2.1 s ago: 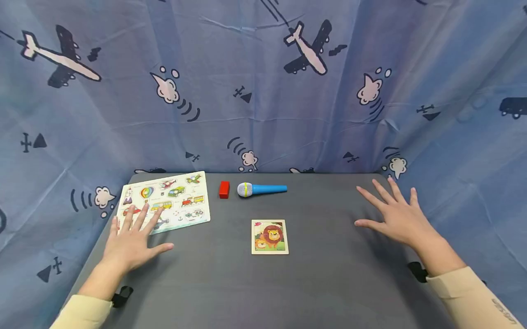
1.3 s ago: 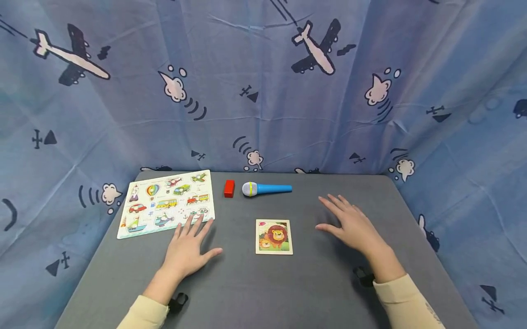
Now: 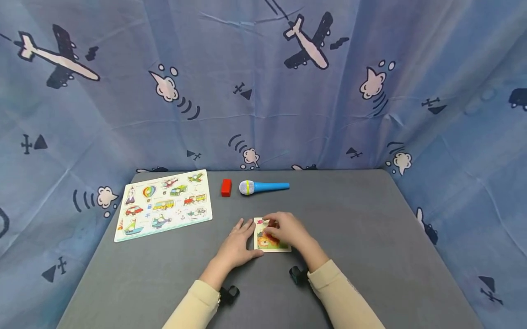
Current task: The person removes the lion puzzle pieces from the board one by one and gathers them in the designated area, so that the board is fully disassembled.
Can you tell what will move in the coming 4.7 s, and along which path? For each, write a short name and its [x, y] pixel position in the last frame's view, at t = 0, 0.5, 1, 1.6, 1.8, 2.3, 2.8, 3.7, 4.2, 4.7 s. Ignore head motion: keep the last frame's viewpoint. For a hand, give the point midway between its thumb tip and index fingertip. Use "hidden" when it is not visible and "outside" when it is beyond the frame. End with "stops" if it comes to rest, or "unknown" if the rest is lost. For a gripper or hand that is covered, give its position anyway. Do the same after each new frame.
white puzzle piece with pink mark: [261, 223] [261, 223] [261, 223] [262, 222] [262, 223] [263, 218] [287, 206] [310, 204] [308, 205] hidden
right hand: [272, 225] [269, 224] [269, 223] [269, 224] [269, 222] [270, 216] [294, 201] [318, 200] [314, 197] [301, 203]

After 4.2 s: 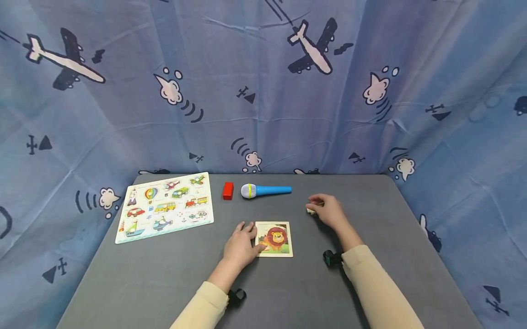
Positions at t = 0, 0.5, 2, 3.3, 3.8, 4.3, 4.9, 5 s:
white and red mane puzzle piece: [274, 228] [274, 228] [272, 228] [305, 204] [325, 202] [327, 206] stops
right hand: [316, 201] [303, 207] [275, 229] [311, 201] [332, 198] [334, 202] [334, 193] [331, 192]

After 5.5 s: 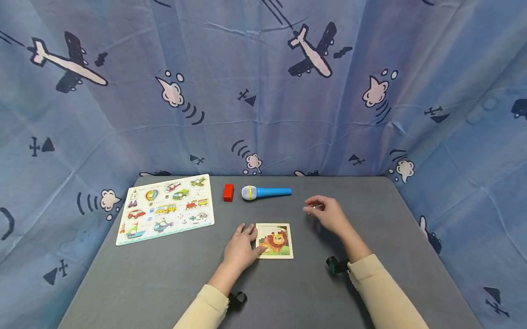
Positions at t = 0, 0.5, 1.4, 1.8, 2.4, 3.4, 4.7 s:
dark green corner puzzle piece: [283, 230] [283, 230] [283, 229] [283, 229] [283, 226] [335, 203] [341, 209]
right hand: [314, 205] [293, 223] [288, 234] [288, 233] [290, 227] [344, 200] [348, 197]

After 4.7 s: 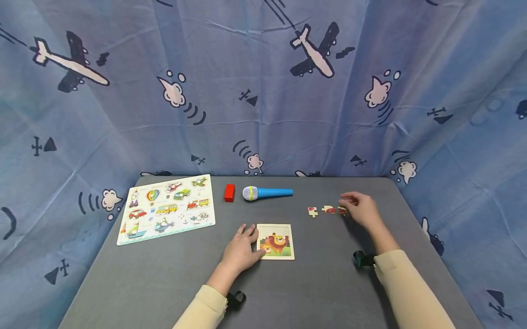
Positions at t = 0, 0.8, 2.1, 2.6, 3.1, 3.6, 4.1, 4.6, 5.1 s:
orange and green puzzle piece: [265, 241] [265, 241] [265, 241] [266, 239] [265, 239] [266, 240] [287, 226] [312, 223] [316, 225]
right hand: [349, 198] [308, 214] [270, 239] [271, 238] [271, 238] [272, 241] [293, 223] [322, 221] [328, 225]

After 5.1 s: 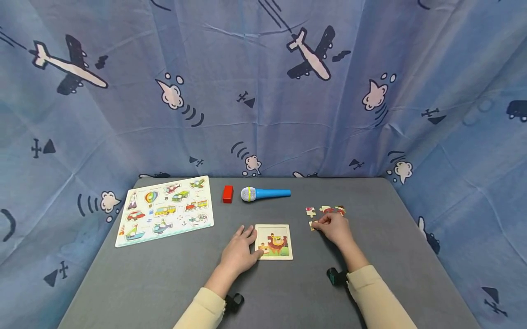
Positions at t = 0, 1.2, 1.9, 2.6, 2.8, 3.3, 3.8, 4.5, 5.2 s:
red and orange lion puzzle piece: [273, 241] [273, 241] [273, 241] [272, 238] [273, 238] [292, 226] [317, 217] [330, 225] [329, 225]
right hand: [325, 225] [296, 222] [278, 237] [277, 237] [277, 234] [298, 221] [324, 215] [338, 221] [334, 210]

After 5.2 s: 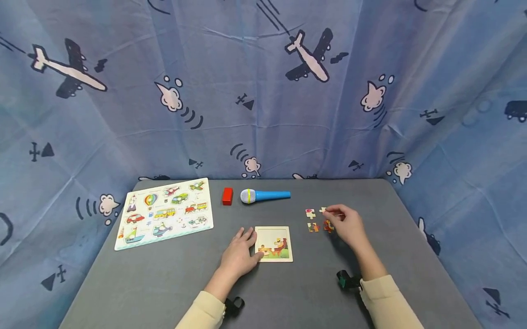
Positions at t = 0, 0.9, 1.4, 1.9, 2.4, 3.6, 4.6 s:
lion face edge puzzle piece: [282, 243] [282, 243] [282, 242] [282, 241] [281, 241] [334, 223] [343, 225]
right hand: [334, 211] [292, 233] [286, 242] [287, 243] [287, 238] [347, 217] [354, 217]

